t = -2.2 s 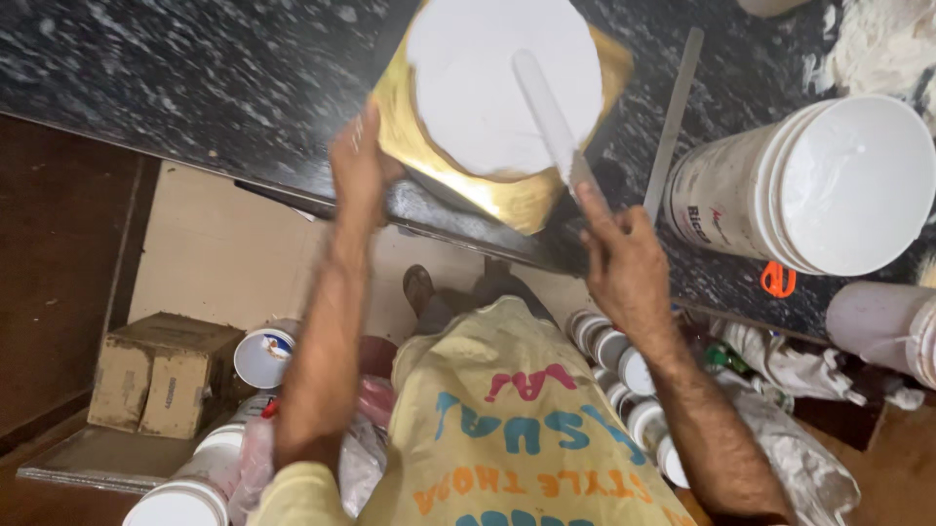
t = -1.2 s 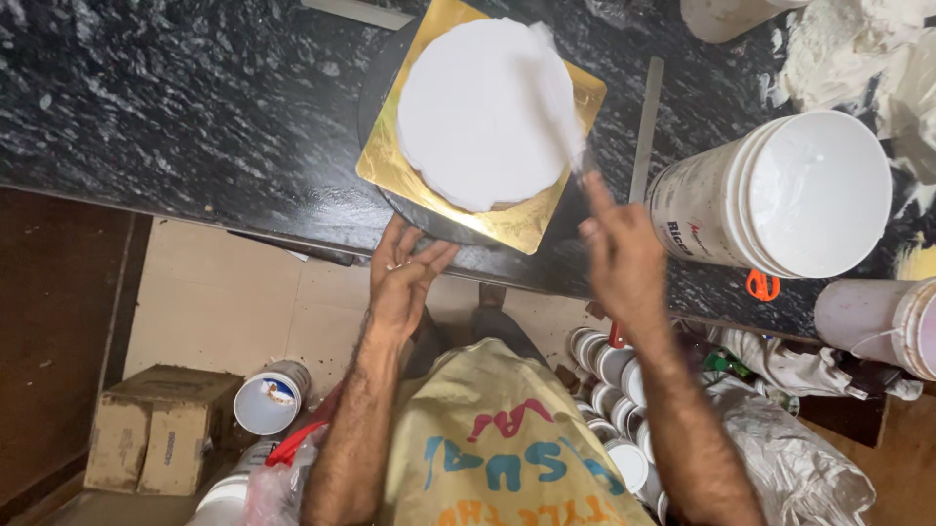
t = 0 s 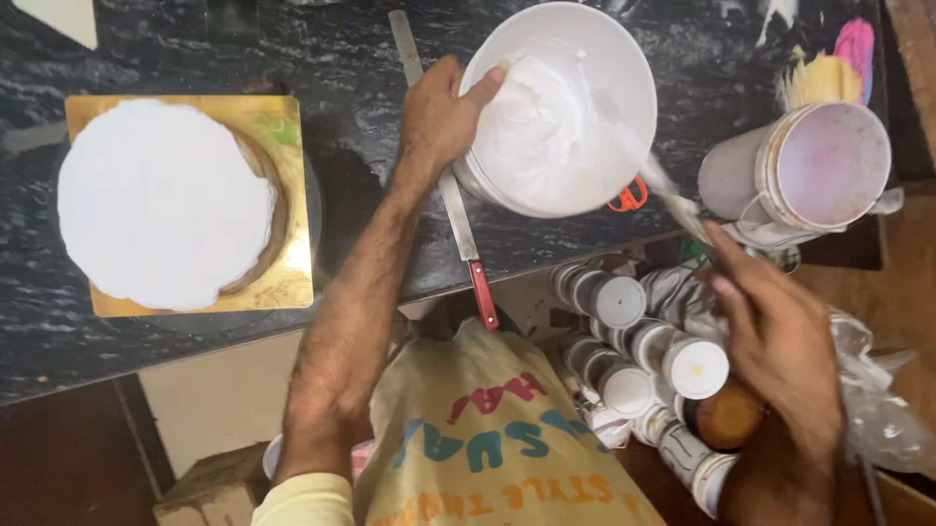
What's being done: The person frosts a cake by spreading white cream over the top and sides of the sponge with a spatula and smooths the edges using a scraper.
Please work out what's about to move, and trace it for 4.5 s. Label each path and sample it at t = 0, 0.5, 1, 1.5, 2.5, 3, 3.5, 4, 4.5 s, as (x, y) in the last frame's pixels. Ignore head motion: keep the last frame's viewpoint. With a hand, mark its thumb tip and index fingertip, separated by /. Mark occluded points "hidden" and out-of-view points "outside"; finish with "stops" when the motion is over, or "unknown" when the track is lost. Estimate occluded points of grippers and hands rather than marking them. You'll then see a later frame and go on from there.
round frosted cake on gold board: (175, 205) (175, 205) (175, 205) (175, 205) (175, 205) (175, 205) (177, 168) (192, 216) (234, 208)
black cake turntable: (313, 216) (313, 216) (313, 216) (313, 216) (313, 216) (231, 245) (159, 270) (142, 300) (157, 292)
blue-handled spatula: (680, 212) (561, 232) (576, 248) (619, 328) (763, 283) (608, 189) (146, 222) (192, 233) (188, 166)
white bucket of cream: (553, 111) (579, 121) (564, 103) (560, 109) (534, 120) (480, 144) stops
left hand: (505, 68)/(464, 99) (549, 194)/(492, 167) (538, 140)/(483, 157) (537, 145)/(478, 141) (446, 120)/(435, 161) (252, 302)/(243, 262) (279, 271)/(268, 247) (242, 268)/(240, 254) (231, 235)/(246, 226)
right hand: (718, 283)/(713, 225) (564, 248)/(549, 221) (579, 294)/(577, 251) (639, 339)/(628, 316) (773, 322)/(743, 296) (639, 234)/(613, 188) (107, 236)/(90, 225) (109, 211)/(134, 208) (188, 192)/(180, 183)

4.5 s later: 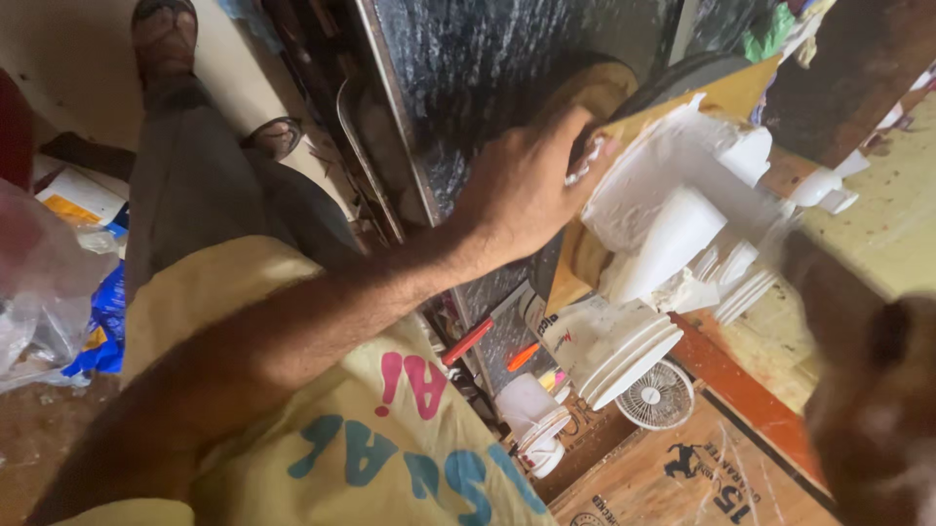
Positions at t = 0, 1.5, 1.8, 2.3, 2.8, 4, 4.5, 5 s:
round frosted cake on gold board: (676, 205) (709, 112) (709, 112) (709, 112) (709, 112) (705, 209) (718, 225) (771, 241)
black cake turntable: (614, 110) (817, 448) (817, 448) (817, 448) hidden (642, 152) (655, 172) (688, 329)
blue-handled spatula: (782, 241) (571, 372) (591, 369) (567, 384) (616, 435) (717, 320) (739, 305) (888, 207)
white bucket of cream: (611, 348) (741, 410) (719, 385) (708, 393) (638, 350) stops
left hand: (607, 144)/(590, 129) (697, 394)/(712, 369) (688, 366)/(686, 353) (667, 403)/(682, 373) (630, 339)/(623, 301) (615, 215)/(605, 194) (616, 238)/(607, 199) (648, 170)/(633, 135)
right hand: (813, 340)/(793, 273) (573, 388)/(573, 356) (567, 389)/(598, 373) (565, 406)/(575, 378) (621, 462)/(616, 428) (905, 355)/(842, 322) (901, 430)/(854, 389) (846, 435)/(837, 394)

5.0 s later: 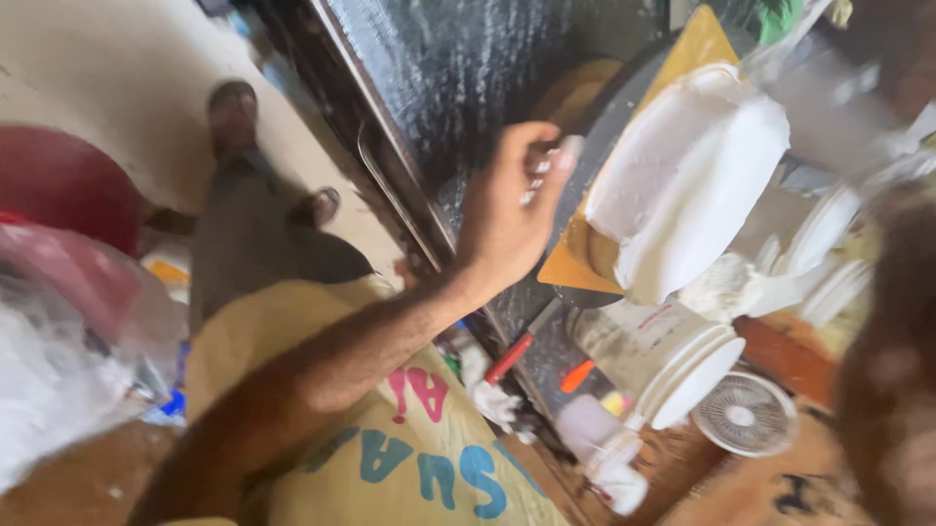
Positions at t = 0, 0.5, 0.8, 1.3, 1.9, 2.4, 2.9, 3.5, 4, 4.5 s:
round frosted cake on gold board: (687, 183) (687, 183) (687, 183) (687, 183) (687, 183) (687, 183) (654, 249) (633, 272) (644, 263) (665, 236)
black cake turntable: (607, 124) (607, 124) (607, 124) (607, 124) (607, 124) (600, 145) (594, 164) (573, 220) (583, 220) (658, 359)
blue-handled spatula: (863, 161) (750, 446) (640, 456) (608, 420) (583, 444) (744, 493) (748, 242) (737, 301) hidden hidden
white bucket of cream: (661, 358) (693, 315) (772, 429) (773, 430) (736, 409) (622, 400) stops
left hand: (574, 168)/(555, 140) (649, 293)/(594, 251) (716, 398)/(722, 365) (727, 399)/(725, 375) (704, 425)/(711, 391) (600, 291)/(591, 259) (567, 226)/(551, 215) (573, 277)/(557, 245) (554, 315)/(545, 266) (516, 242)/(515, 215)
right hand: (888, 427)/(873, 381) (743, 468)/(753, 434) (632, 426)/(642, 404) (585, 443)/(616, 425) (585, 465)/(598, 434) (741, 506)/(725, 467) (814, 327)/(777, 268) (811, 350)/(770, 293) unknown

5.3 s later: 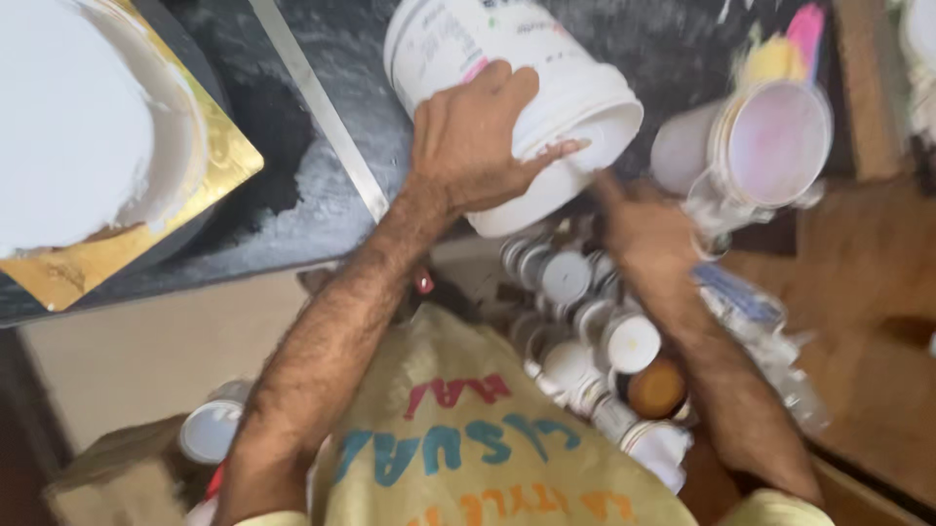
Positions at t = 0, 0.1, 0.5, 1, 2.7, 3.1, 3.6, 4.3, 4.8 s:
round frosted cake on gold board: (80, 134) (80, 134) (80, 134) (80, 134) (172, 181) (158, 181) (132, 171) (88, 112) (88, 112)
black cake turntable: (197, 226) (197, 226) (197, 226) (197, 226) (195, 170) (183, 172) (145, 158) (233, 240) (233, 240)
blue-handled spatula: (665, 241) (549, 252) (587, 271) (556, 278) (212, 88) (331, 60) (283, 69) (626, 97) (675, 303)
white bucket of cream: (515, 105) (545, 91) (555, 88) (545, 81) (602, 149) (602, 149) (602, 149) (602, 149) (589, 79)
left hand: (577, 139)/(527, 100) (594, 139)/(535, 106) (579, 104)/(515, 93) (586, 135)/(517, 92) (224, 248)/(229, 224) (232, 251)/(207, 227) (150, 189)/(145, 171) (209, 240)/(260, 212) (522, 89)/(486, 46)
right hand: (615, 228)/(604, 180) (556, 249)/(537, 237) (599, 312)/(587, 269) (577, 293)/(564, 259) (112, 52)/(112, 38) (329, 76)/(316, 58) (313, 139)/(291, 124) (649, 185)/(623, 121) (686, 363)/(666, 300)

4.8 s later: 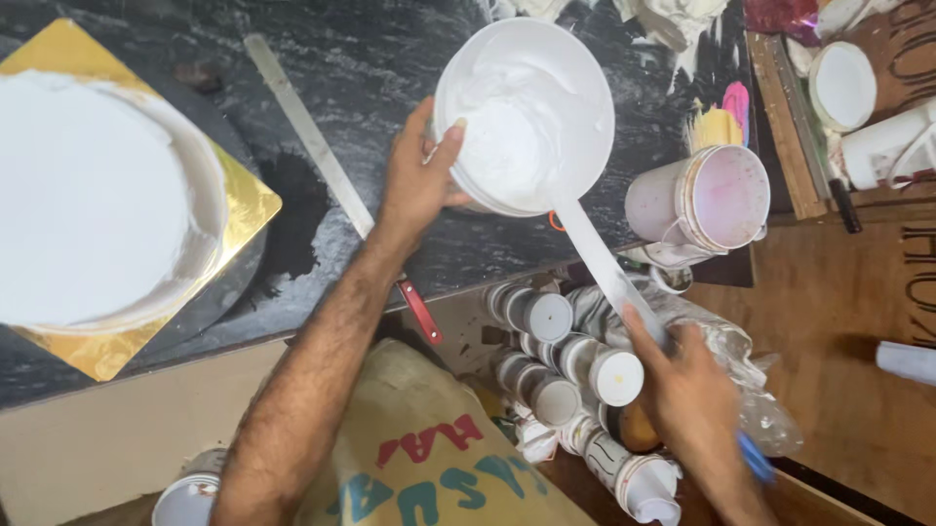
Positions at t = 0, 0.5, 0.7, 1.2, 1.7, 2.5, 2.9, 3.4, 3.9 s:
blue-handled spatula: (632, 307) (591, 244) (616, 315) (485, 111) stops
white bucket of cream: (524, 117) (518, 143) (495, 137) (482, 143) stops
long black-handled palette knife: (822, 164) (822, 164) (822, 164) (822, 164) (745, 147) (514, 288) (350, 263) (464, 340) (173, 228)
black cloth: (295, 234) (295, 234) (295, 234) hidden hidden (281, 178) (340, 266) (310, 232) (338, 238)
left hand: (461, 133)/(428, 101) (441, 158)/(424, 125) (424, 158)/(409, 124) (356, 190)/(350, 161) (338, 195)/(312, 156) (327, 240)/(298, 184) (385, 270)/(382, 257) (339, 226)/(295, 211) (70, 412)/(18, 346)
right hand: (659, 364)/(628, 306) (608, 266)/(602, 289) (645, 338)/(632, 353) (455, 151)/(439, 120) (745, 191)/(753, 167) (515, 346)/(508, 333) (391, 332)/(402, 312) (483, 401)/(480, 362) (307, 279)/(278, 240)

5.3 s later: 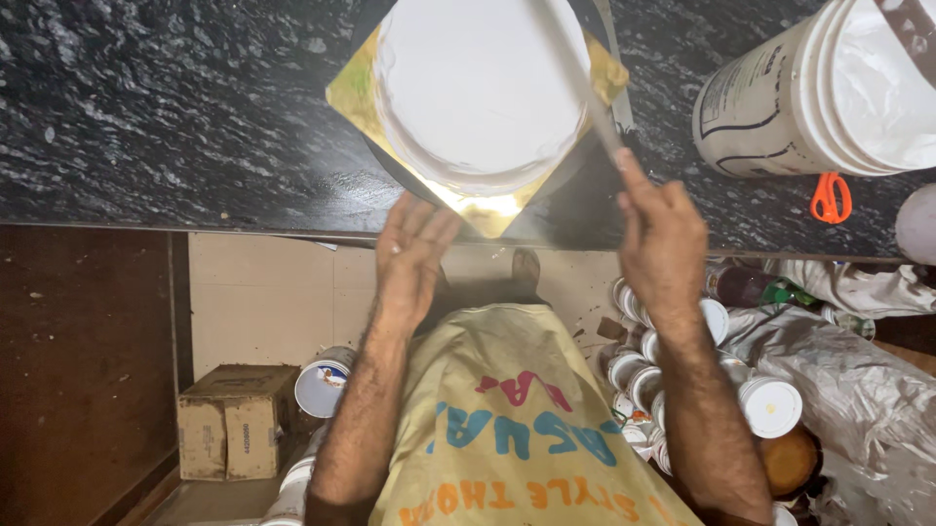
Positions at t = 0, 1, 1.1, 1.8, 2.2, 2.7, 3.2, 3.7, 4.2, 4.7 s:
round frosted cake on gold board: (480, 85) (505, 69) (499, 68) (482, 62) (486, 76) stops
black cake turntable: (424, 190) (513, 198) (519, 200) (510, 195) (473, 198) (507, 191) (512, 207) (450, 193) (468, 184) (529, 188)
long black-handled palette knife: (600, 120) (545, 154) (575, 151) (580, 148) (579, 158) (559, 167) (536, 150) (518, 167) (567, 156) (563, 156)
left hand: (433, 240)/(413, 186) (495, 256)/(485, 210) (478, 247)/(465, 199) (312, 49)/(335, 41) (371, 129)/(382, 123) (425, 206)/(416, 182) (398, 194)/(399, 158) (347, 90)/(376, 86) (496, 248)/(487, 215) (501, 277)/(498, 214)
right hand: (614, 206)/(612, 165) (579, 227)/(559, 176) (604, 223)/(580, 166) (609, 217)/(604, 174) (614, 227)/(604, 182) (590, 249)/(582, 202) (573, 236)/(565, 190) (571, 232)/(559, 186) (597, 235)/(592, 191) (590, 237)/(585, 191)

